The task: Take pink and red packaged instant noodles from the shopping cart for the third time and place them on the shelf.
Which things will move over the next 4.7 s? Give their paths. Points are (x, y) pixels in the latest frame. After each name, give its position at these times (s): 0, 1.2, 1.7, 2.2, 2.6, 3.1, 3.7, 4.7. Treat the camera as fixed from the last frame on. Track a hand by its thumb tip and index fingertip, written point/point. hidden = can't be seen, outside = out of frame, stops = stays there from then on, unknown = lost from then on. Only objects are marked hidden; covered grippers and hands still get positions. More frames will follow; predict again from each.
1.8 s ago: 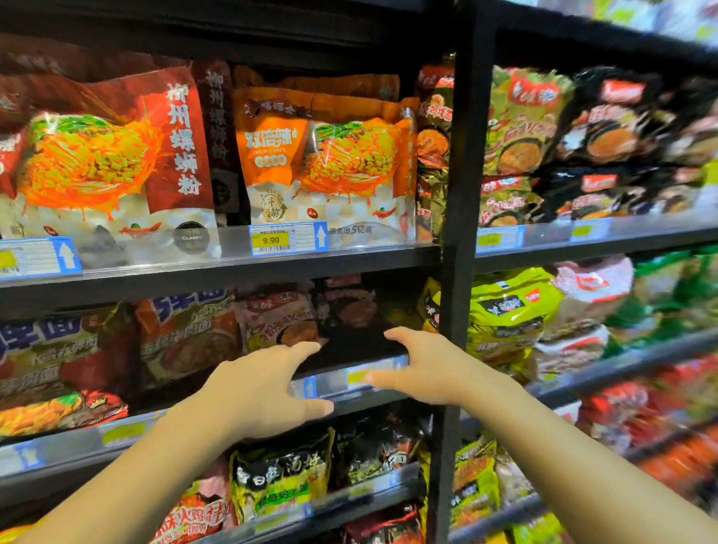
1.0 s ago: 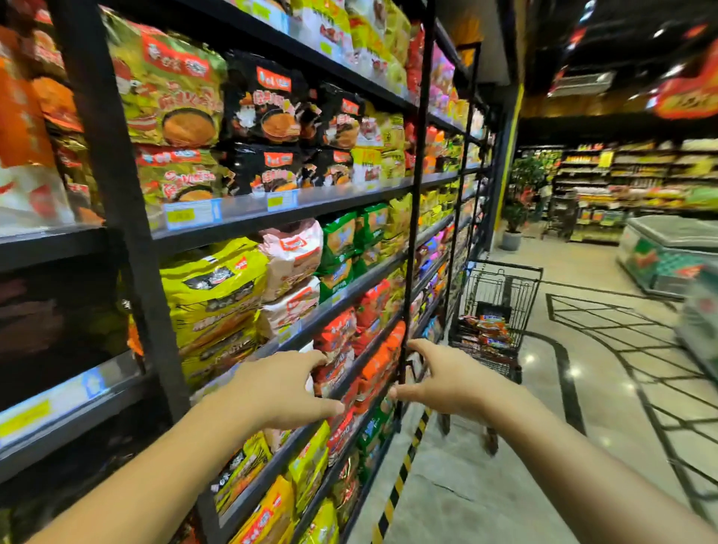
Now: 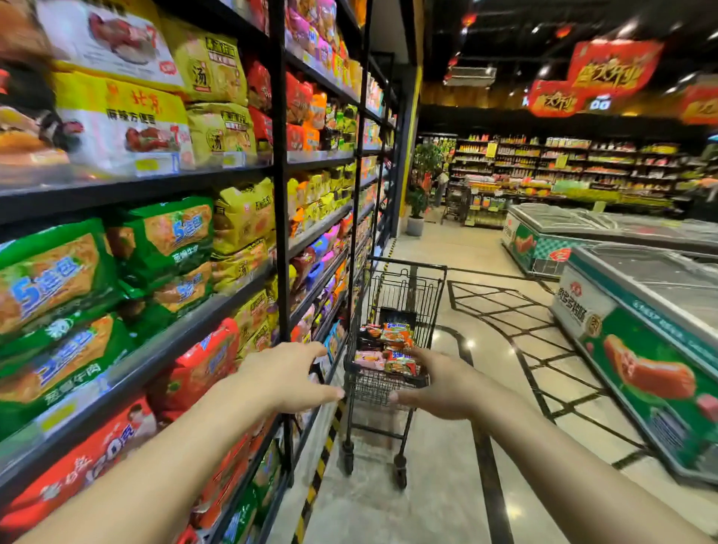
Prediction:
pink instant noodle packet: (369, 359) (369, 359) (369, 359) (369, 359) (369, 359) (371, 361) (375, 357) (388, 269)
red and green instant noodle packet: (402, 363) (402, 363) (402, 363) (402, 363) (402, 363) (401, 364) (399, 358) (416, 276)
left hand: (349, 391)/(331, 347) (394, 275)/(387, 268) (387, 291)/(380, 288) (381, 333)/(372, 330) (374, 352)/(367, 350) (376, 359)/(362, 354) (375, 355)/(368, 351) (385, 270)/(379, 261)
right hand: (386, 397)/(408, 349) (406, 275)/(416, 272) (397, 293)/(407, 294) (400, 330)/(408, 333) (396, 354)/(409, 359) (399, 364)/(413, 367) (401, 358)/(406, 358) (421, 271)/(425, 267)

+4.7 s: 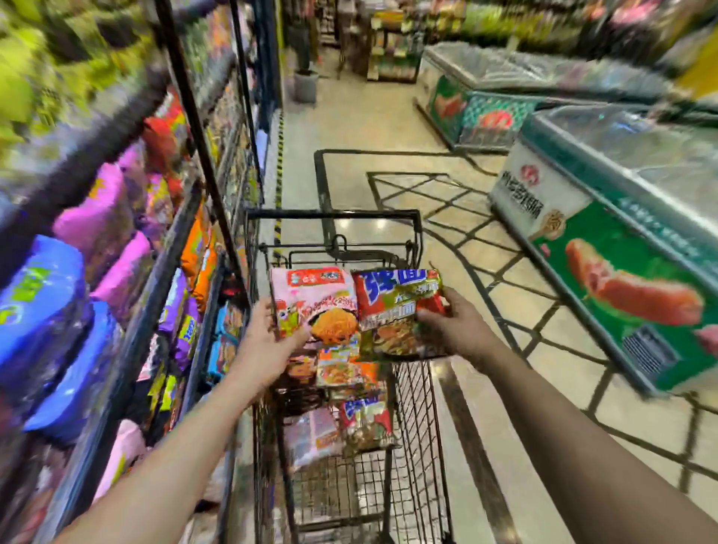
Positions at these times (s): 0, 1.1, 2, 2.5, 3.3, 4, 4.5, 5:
red and green instant noodle packet: (401, 313) (268, 311) hidden hidden hidden hidden hidden hidden
right hand: (421, 311)/(426, 288) (443, 300)/(317, 91) unknown

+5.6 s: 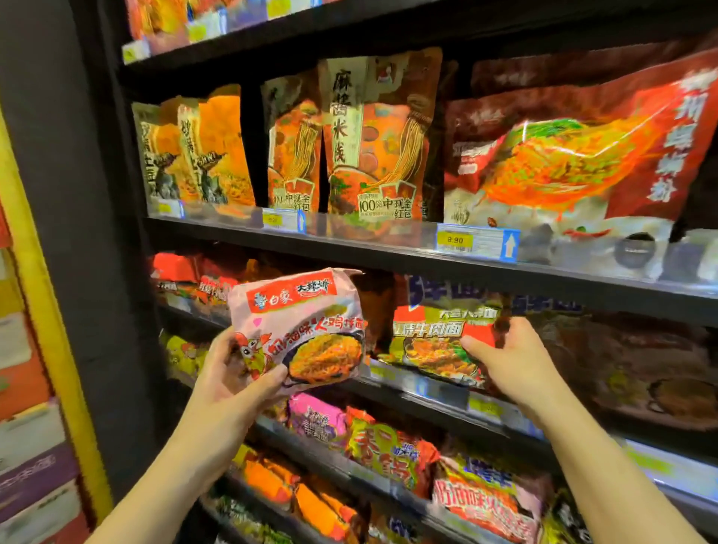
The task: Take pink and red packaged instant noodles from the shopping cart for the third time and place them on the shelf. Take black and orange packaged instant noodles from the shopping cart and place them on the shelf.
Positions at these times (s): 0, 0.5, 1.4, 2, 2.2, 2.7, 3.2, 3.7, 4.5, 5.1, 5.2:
pink instant noodle packet: (300, 331) (325, 324) (550, 379) (646, 378) (636, 391) (635, 382) (635, 382) (635, 382) hidden hidden hidden
red and green instant noodle packet: (445, 331) (424, 330) (431, 335) (431, 335) (431, 335) (431, 335) (431, 335) hidden hidden hidden hidden
left hand: (289, 373)/(263, 325) (306, 350)/(289, 314) (530, 410)/(517, 360) (652, 394)/(615, 386) (642, 410)/(612, 405) (653, 412)/(593, 383) outside unknown
right hand: (460, 339)/(481, 337) (438, 342)/(459, 356) (611, 416)/(621, 393) outside (707, 413)/(708, 396) outside outside unknown

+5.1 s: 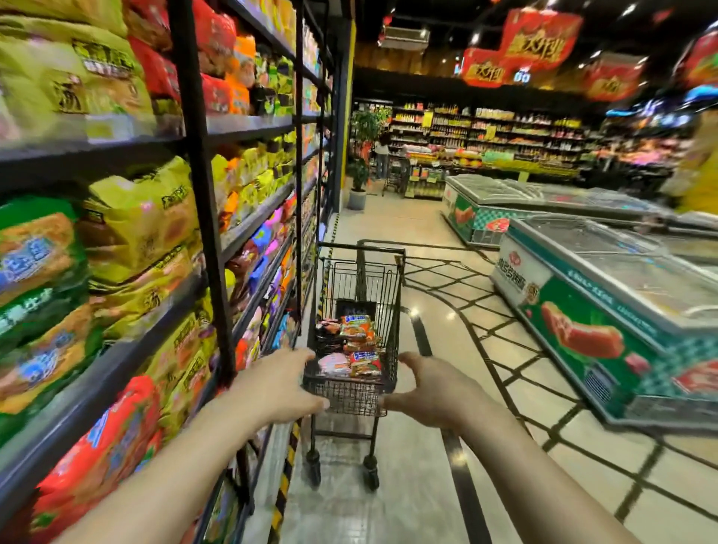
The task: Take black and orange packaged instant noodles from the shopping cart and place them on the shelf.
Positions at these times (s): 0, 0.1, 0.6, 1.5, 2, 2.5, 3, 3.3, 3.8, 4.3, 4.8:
pink instant noodle packet: (333, 363) (333, 363) (333, 363) (333, 363) (333, 363) (337, 364) (340, 351) (338, 358) (346, 317) (359, 253) (374, 215)
red and green instant noodle packet: (366, 363) (366, 363) (366, 363) (366, 363) (366, 363) (365, 364) (366, 366) (366, 367) (370, 326) (384, 261) (403, 223)
left hand: (332, 404)/(317, 357) (336, 381)/(322, 342) (358, 298)/(349, 280) (343, 317)/(338, 312) (339, 360)/(328, 358) (336, 367)/(325, 361) (336, 361)/(334, 350) (335, 367)/(334, 360) (342, 325)/(341, 317) (349, 264)/(354, 248) (360, 226)/(365, 210)
right hand: (373, 399)/(392, 349) (373, 376)/(389, 340) (377, 296)/(386, 285) (362, 311)/(371, 309) (362, 347)/(371, 347) (361, 365)/(378, 363) (366, 368)/(373, 369) (363, 368)/(373, 369) (369, 328)/(380, 325) (382, 259)/(397, 261) (403, 224)/(414, 216)

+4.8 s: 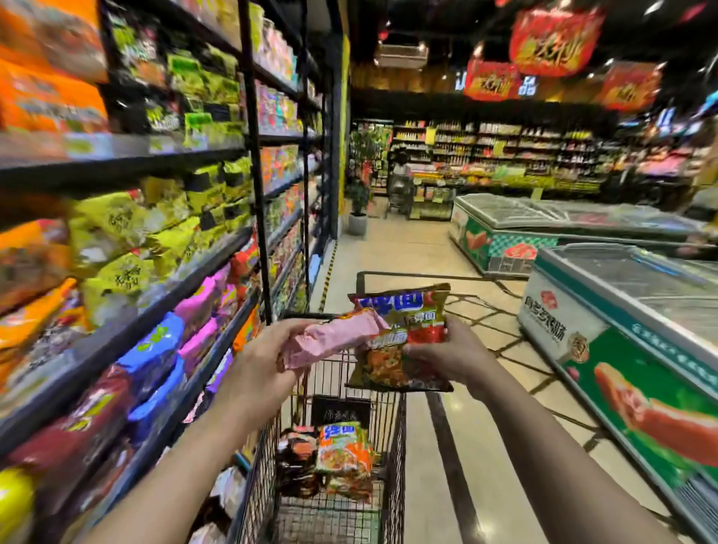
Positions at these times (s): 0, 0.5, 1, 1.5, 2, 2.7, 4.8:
pink instant noodle packet: (334, 338) (231, 418) hidden hidden hidden hidden hidden
red and green instant noodle packet: (402, 340) (368, 378) outside hidden hidden hidden hidden
left hand: (303, 364)/(312, 328) (164, 492)/(161, 425) unknown
right hand: (403, 349)/(425, 321) (373, 396)/(397, 349) outside unknown

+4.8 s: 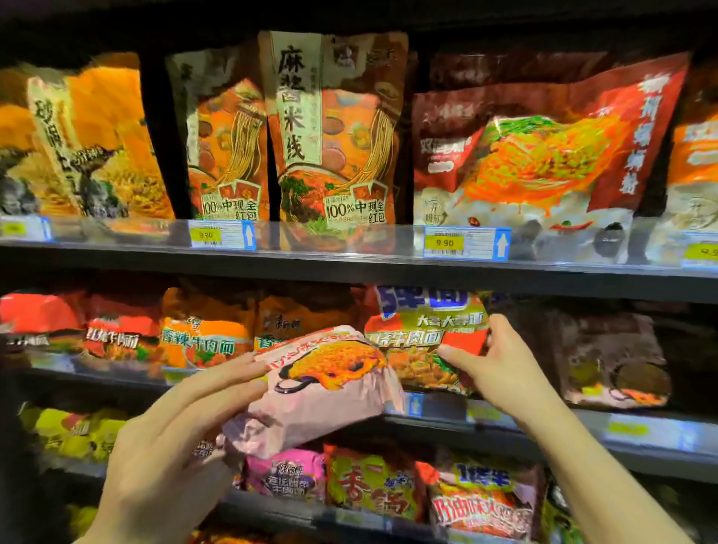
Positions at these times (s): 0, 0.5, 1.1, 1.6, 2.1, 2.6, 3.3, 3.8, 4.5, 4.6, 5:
pink instant noodle packet: hidden hidden (282, 392) (316, 396) (479, 414) outside outside (700, 367) (713, 364) stops
red and green instant noodle packet: (427, 339) (421, 340) (424, 348) (413, 342) (409, 350) stops
right hand: (434, 349)/(461, 337) (424, 358)/(455, 352) (427, 372)/(453, 356) (437, 344)/(458, 364) (509, 388)/(491, 412) (668, 368)/(643, 384) (689, 366)/(714, 381) (671, 382)/(714, 399) (703, 408)/outside outside outside

